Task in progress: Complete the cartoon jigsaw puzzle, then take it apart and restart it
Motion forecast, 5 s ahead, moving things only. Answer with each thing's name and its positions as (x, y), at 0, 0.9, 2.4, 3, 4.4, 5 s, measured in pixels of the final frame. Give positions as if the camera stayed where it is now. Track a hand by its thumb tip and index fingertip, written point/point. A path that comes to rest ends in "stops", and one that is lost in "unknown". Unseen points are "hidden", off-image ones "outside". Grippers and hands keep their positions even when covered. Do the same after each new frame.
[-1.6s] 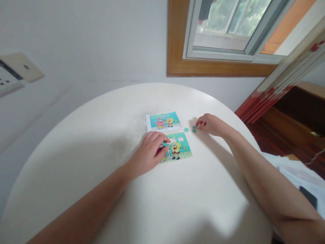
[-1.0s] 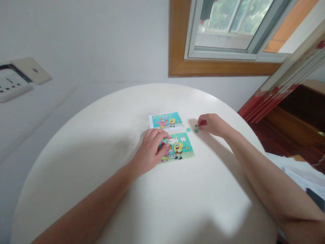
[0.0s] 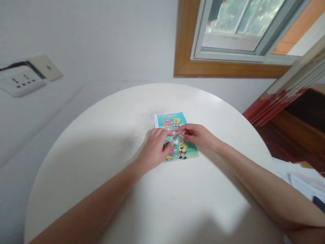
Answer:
right hand: (184, 137)/(177, 134) (180, 138)/(174, 138) (191, 128)/(184, 128) (206, 132)/(201, 132) (197, 131)/(193, 129) (199, 130)/(196, 129)

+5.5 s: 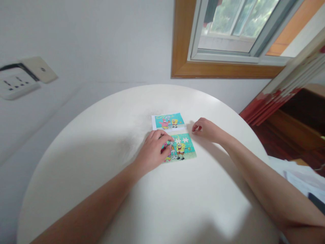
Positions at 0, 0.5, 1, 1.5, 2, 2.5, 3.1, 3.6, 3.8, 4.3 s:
teal jigsaw piece: (193, 132) (191, 133) (187, 136) (187, 137) (189, 137) (185, 138) (186, 137) (188, 136) (189, 131) (188, 129)
right hand: (194, 132)/(193, 132) (190, 132)/(191, 133) (185, 136)/(188, 137) (188, 138)/(189, 138) (188, 137)/(189, 136) (185, 137)/(187, 138) (187, 137)/(190, 140) (186, 135)/(189, 137) (188, 131)/(189, 131) (190, 133)/(185, 130)

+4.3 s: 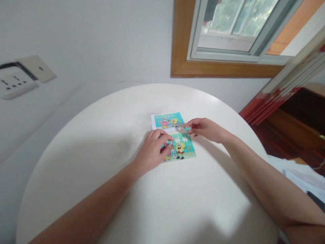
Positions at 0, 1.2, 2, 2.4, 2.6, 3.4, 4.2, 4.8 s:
teal jigsaw piece: (187, 129) (185, 138) stops
right hand: (190, 132)/(185, 130) (187, 140)/(184, 137) (189, 137)/(185, 139) (190, 139)/(185, 139) (192, 138)/(185, 139) (194, 130)/(190, 132) (204, 132)/(200, 132) (203, 132)/(203, 131)

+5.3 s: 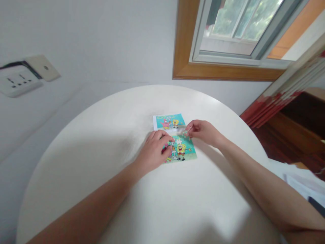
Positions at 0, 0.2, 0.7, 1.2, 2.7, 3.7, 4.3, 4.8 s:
cartoon jigsaw puzzle: (179, 149) (179, 149) (179, 149) (179, 149) (179, 149) (179, 149) (183, 154) (191, 156)
teal jigsaw piece: (186, 134) (180, 137) (179, 139) (178, 140) (178, 142) hidden hidden hidden
left hand: (170, 147)/(175, 142) (170, 147)/(174, 142) (170, 147)/(175, 142) (170, 147)/(174, 142) (170, 147)/(176, 144) (148, 132)/(156, 129) (142, 131)/(148, 126) (145, 133)/(152, 129)
right hand: (188, 135)/(188, 133) (182, 138)/(181, 137) (180, 139)/(182, 141) (180, 140)/(181, 140) (184, 140)/(180, 142) (196, 147)/(186, 137) (202, 170)/(192, 153) (209, 165)/(207, 141)

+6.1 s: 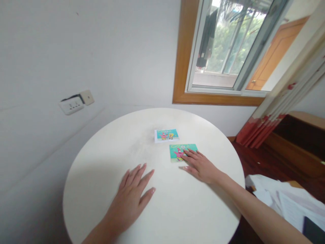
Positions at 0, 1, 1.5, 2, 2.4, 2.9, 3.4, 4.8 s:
cartoon jigsaw puzzle: (184, 153) (205, 144) (205, 144) (205, 144) (205, 144) (205, 144) (205, 145) (173, 158)
left hand: (151, 190)/(154, 172) (153, 190)/(154, 171) (153, 190)/(154, 172) (153, 191)/(154, 171) (153, 191)/(154, 172) (153, 190)/(154, 172) (153, 191)/(154, 172) (169, 159)/(164, 148)
right hand: (186, 169)/(181, 155) (185, 184)/(183, 163) unknown

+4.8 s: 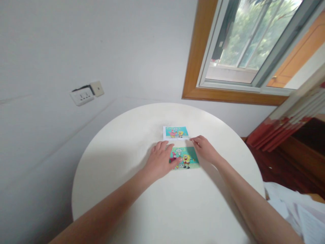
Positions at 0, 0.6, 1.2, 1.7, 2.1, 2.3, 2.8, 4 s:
cartoon jigsaw puzzle: (183, 158) (181, 156) (183, 162) (182, 165) (179, 163) (178, 159) (177, 157) (179, 153)
left hand: (178, 159)/(173, 146) (183, 167)/(176, 148) (181, 159)/(173, 151) (180, 158)/(174, 154) (177, 151)/(173, 155) (173, 144)/(173, 148) (175, 158)/(173, 151) (174, 146)/(175, 149)
right hand: (195, 141)/(190, 140) (187, 170)/(184, 145) (181, 167)/(184, 151) (178, 163)/(180, 156) (178, 154)/(184, 156) (183, 143)/(181, 145) (177, 168)/(177, 151) (184, 145)/(183, 150)

